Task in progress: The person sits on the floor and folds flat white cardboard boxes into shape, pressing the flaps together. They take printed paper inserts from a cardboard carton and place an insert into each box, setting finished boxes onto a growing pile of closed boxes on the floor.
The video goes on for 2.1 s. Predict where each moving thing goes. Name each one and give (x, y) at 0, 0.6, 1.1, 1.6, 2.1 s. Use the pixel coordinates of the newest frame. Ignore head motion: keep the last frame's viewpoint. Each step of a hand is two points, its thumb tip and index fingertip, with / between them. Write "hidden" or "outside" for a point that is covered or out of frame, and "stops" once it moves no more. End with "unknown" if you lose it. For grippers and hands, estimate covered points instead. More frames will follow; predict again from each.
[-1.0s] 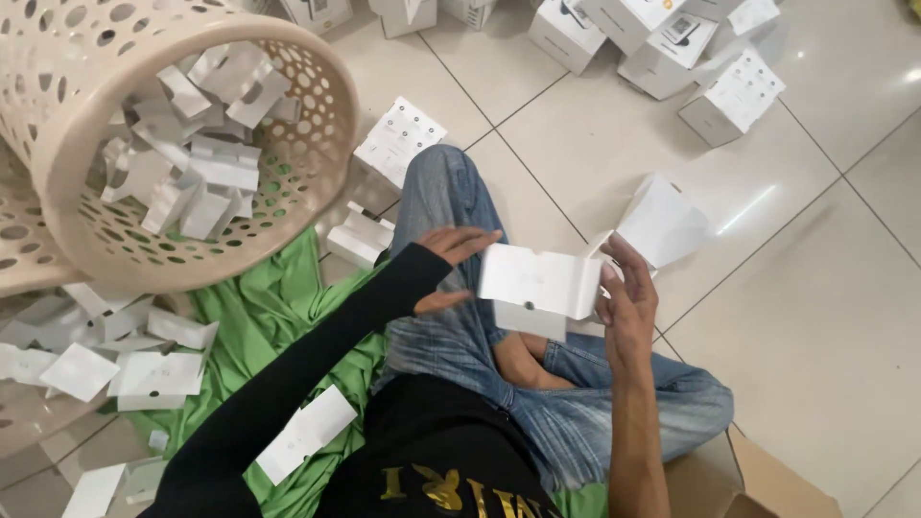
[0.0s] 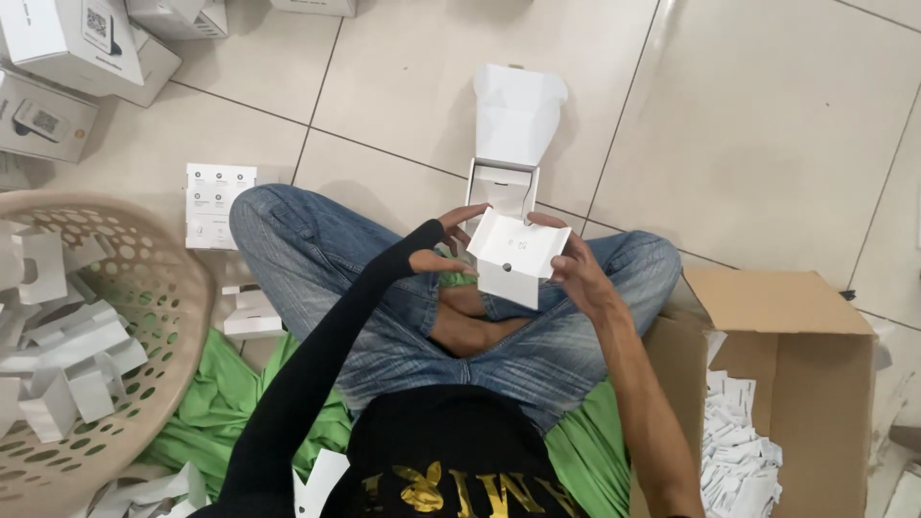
folded white cardboard insert: (515, 252) (512, 171) (506, 175) (507, 178) (499, 192)
left hand: (472, 270)/(485, 203) (475, 185)/(480, 130) (469, 191)/(474, 138) (473, 193)/(477, 140) (493, 134)/(466, 98)
right hand: (553, 258)/(537, 218) (538, 200)/(547, 139) (532, 201)/(535, 141) (534, 206)/(542, 143) (534, 135)/(550, 119)

